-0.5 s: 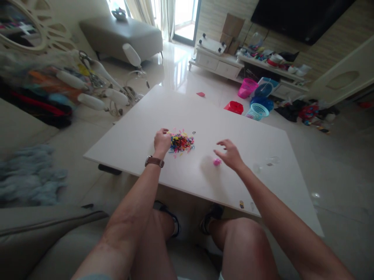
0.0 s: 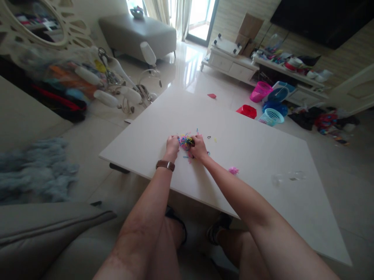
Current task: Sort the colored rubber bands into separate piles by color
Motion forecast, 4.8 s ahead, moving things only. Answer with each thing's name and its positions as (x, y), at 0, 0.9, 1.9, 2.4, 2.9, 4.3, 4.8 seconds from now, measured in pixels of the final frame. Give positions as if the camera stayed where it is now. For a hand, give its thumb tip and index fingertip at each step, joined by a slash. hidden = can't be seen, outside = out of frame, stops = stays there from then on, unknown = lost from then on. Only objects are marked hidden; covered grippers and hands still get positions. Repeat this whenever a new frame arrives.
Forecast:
pile of multicolored rubber bands: (186, 144) (193, 145) (192, 149) (192, 149) (192, 149) (186, 146) (185, 145)
blue rubber band: hidden hidden (133, 128) (133, 128) (174, 126) hidden hidden
right hand: (190, 144)/(188, 139) (198, 135)/(196, 135) (180, 132)/(182, 137) (140, 131)/(136, 130) (174, 129)/(171, 130) (201, 136)/(199, 134) (196, 150)/(199, 146)

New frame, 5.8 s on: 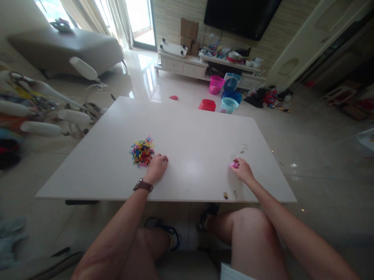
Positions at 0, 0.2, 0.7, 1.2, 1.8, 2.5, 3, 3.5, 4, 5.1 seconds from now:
small pink bundle: (235, 165) (245, 169) stops
yellow rubber band: hidden hidden hidden hidden hidden hidden hidden (158, 149) (187, 150) hidden
left hand: (164, 163)/(167, 163) (158, 161)/(161, 159) (176, 162)/(177, 163) (134, 152)/(134, 152) (140, 158)/(139, 158) (136, 155)/(134, 154) (134, 155)/(137, 152) (158, 148)/(157, 148) (187, 150)/(187, 151) (158, 154)/(155, 155)
right hand: (232, 166)/(231, 163) (242, 169)/(244, 166) (209, 156)/(209, 154) (195, 160)/(193, 160) (199, 158)/(197, 159) (197, 161)/(195, 162) (196, 163)/(194, 163) (195, 160)/(193, 160) (188, 149)/(187, 150) (196, 147)/(195, 145)

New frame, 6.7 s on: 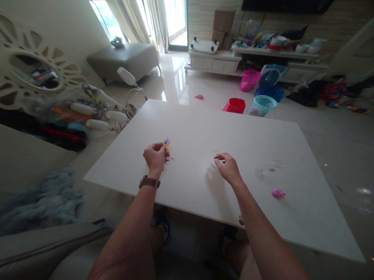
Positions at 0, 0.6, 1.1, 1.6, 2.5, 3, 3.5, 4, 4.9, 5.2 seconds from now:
orange-red rubber band: hidden hidden (204, 163) (211, 165) (207, 177) stops
orange-red rubber band: hidden hidden hidden hidden hidden hidden (200, 165) (203, 166) (207, 175) hidden
left hand: (163, 147)/(163, 144) (180, 152)/(180, 147) (203, 165)/(204, 154) (195, 165)/(197, 160) (180, 164)/(177, 164) (181, 165)/(180, 165) (199, 165)/(201, 164) (201, 167)/(203, 166) (178, 158)/(178, 155) (178, 162)/(171, 156)
right hand: (216, 159)/(214, 159) (211, 162)/(209, 162) (206, 164)/(203, 165) (213, 165)/(212, 167) (210, 174)/(209, 175) (210, 172)/(209, 173) (203, 168)/(203, 167) (202, 167)/(202, 169) (208, 177)/(207, 178) (207, 176)/(206, 176)

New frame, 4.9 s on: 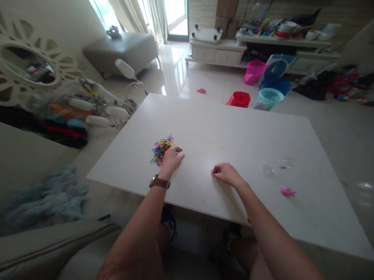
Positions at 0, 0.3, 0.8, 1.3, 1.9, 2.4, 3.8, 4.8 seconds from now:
yellow rubber band: hidden hidden hidden hidden (162, 147) (207, 160) (222, 147) (222, 147)
left hand: (182, 155)/(182, 152) (183, 159)/(175, 153) (178, 155)/(173, 154) (162, 148)/(160, 145) (165, 147)/(164, 146) (206, 161)/(205, 162) (202, 161)/(203, 161) (196, 161)/(193, 156)
right hand: (214, 174)/(212, 175) (213, 173)/(212, 173) (213, 172)/(212, 173) (213, 172)/(213, 173) (213, 170)/(213, 172) (207, 159)/(208, 160) (208, 155)/(208, 157) (235, 159)/(232, 157)

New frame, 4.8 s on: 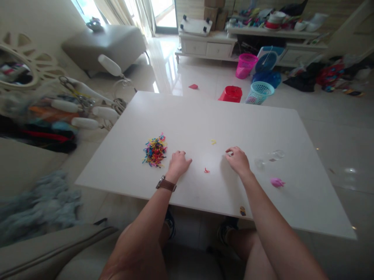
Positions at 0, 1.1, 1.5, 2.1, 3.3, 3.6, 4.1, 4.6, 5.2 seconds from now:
black rubber band: hidden hidden hidden (185, 145) (205, 157) (221, 151) (230, 157) (229, 157) hidden
yellow rubber band: hidden hidden hidden (185, 149) (202, 158) (201, 158) (200, 157) (202, 160) (202, 161)
left hand: (189, 159)/(186, 155) (157, 146)/(157, 146) (154, 144)/(155, 143) (185, 148)/(183, 146) (205, 161)/(205, 159) (204, 160)/(202, 161) (203, 160)/(201, 160) (206, 164)/(206, 164) (204, 162)/(202, 161)
right hand: (227, 155)/(225, 153) (218, 158)/(216, 158) (217, 158)/(215, 158) (208, 157)/(207, 157) (204, 158)/(206, 156) (220, 152)/(222, 151) (233, 154)/(233, 155) (203, 161)/(202, 158) (218, 152)/(220, 152)

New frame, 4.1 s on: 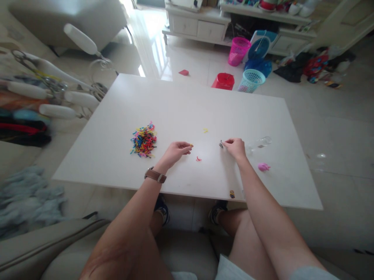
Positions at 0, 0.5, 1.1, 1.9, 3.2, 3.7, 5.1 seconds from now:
yellow rubber band: (192, 145) (194, 148) (193, 149) (195, 137) (204, 131) stops
left hand: (195, 148)/(193, 148) (198, 151)/(197, 152) (196, 150)/(193, 149) (191, 141)/(190, 142) (164, 146)/(166, 142) (151, 144)/(151, 141) (191, 139)/(188, 142)
right hand: (224, 142)/(224, 143) (195, 149)/(193, 146) (209, 140)/(212, 140) (196, 132)/(197, 136) (205, 131)/(205, 132) (207, 136)/(206, 138) (192, 144)/(191, 143)

